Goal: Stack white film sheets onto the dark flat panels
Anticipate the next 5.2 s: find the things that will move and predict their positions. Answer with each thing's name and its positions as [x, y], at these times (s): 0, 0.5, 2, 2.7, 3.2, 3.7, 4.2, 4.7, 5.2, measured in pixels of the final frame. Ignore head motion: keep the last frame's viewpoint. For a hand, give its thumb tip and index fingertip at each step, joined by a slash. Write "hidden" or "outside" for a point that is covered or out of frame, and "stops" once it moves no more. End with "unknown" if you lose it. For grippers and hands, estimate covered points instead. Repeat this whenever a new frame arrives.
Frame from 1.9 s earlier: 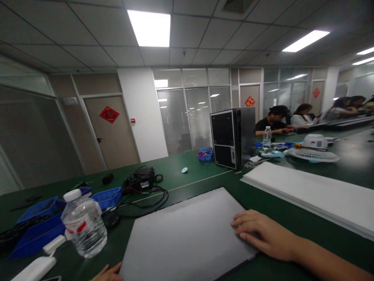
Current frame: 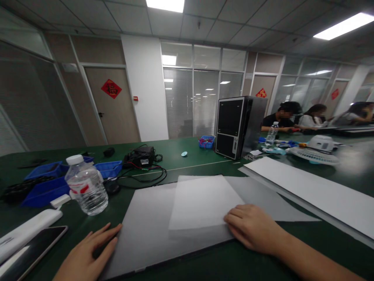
translucent film sheet: [234, 203] [217, 209] [192, 224] [182, 231] [182, 231] [182, 231] hidden hidden hidden
opaque white sheet: [310, 189] [310, 189] [310, 189] [313, 200] [242, 195] [210, 210] [185, 218] stops
left hand: [113, 238]/[118, 228] [117, 239]/[120, 228] [119, 241]/[121, 228] [118, 243]/[122, 231] [119, 242]/[124, 228] [120, 242]/[124, 228] [118, 242]/[123, 228] [121, 244]/[124, 228] [117, 250]/[122, 230]
right hand: [232, 227]/[227, 225] [246, 201]/[245, 202] [245, 207]/[236, 198] [269, 192]/[264, 189] [240, 215]/[232, 212] [248, 197]/[245, 197] [243, 201]/[237, 196] [243, 205]/[238, 205] [274, 189]/[278, 189]

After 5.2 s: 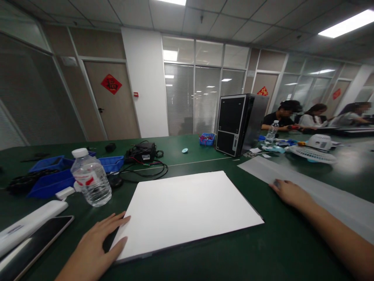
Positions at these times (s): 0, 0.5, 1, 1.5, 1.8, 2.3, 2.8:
translucent film sheet: [310, 191] [271, 191] [220, 198] [194, 213] [188, 215] [189, 211] [190, 208]
right hand: [271, 184]/[275, 183] [249, 192]/[240, 187] [247, 189]/[245, 185] [243, 192]/[240, 186] [241, 195]/[238, 187] [244, 236]/[225, 202] [240, 234]/[224, 202]

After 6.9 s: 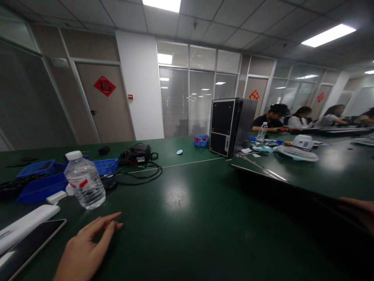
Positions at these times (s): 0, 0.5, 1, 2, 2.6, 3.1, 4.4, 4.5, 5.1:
dark flat panel: hidden [275, 193] [246, 199] [183, 213] [183, 213] [183, 213] [183, 213] [185, 210] [181, 213]
translucent film sheet: hidden hidden [298, 192] [284, 182] [209, 203] [186, 211] [187, 211] [185, 210] [181, 210]
opaque white sheet: hidden [302, 184] [289, 173] stops
left hand: [115, 224]/[115, 215] [111, 219]/[114, 215] [126, 228]/[131, 214] [121, 232]/[120, 216] [117, 232]/[122, 215] [120, 240]/[126, 215] [121, 235]/[126, 214] [120, 234]/[125, 214] [120, 239]/[126, 214]

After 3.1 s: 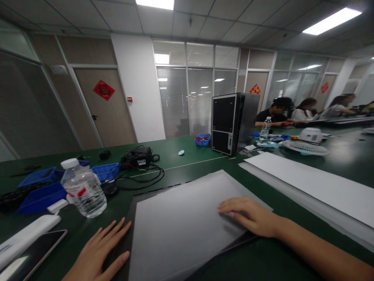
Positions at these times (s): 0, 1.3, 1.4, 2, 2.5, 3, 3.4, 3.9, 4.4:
opaque white sheet: [313, 183] [313, 183] [313, 183] [313, 183] [329, 194] [236, 186] [195, 221] [182, 218] [182, 219]
right hand: [233, 215]/[220, 213] [239, 196]/[236, 193] [238, 198]/[233, 192] [275, 182]/[281, 180] [273, 184]/[266, 182] [238, 206]/[235, 207] [236, 215]/[228, 208] [234, 210]/[228, 202] [235, 219]/[227, 215]

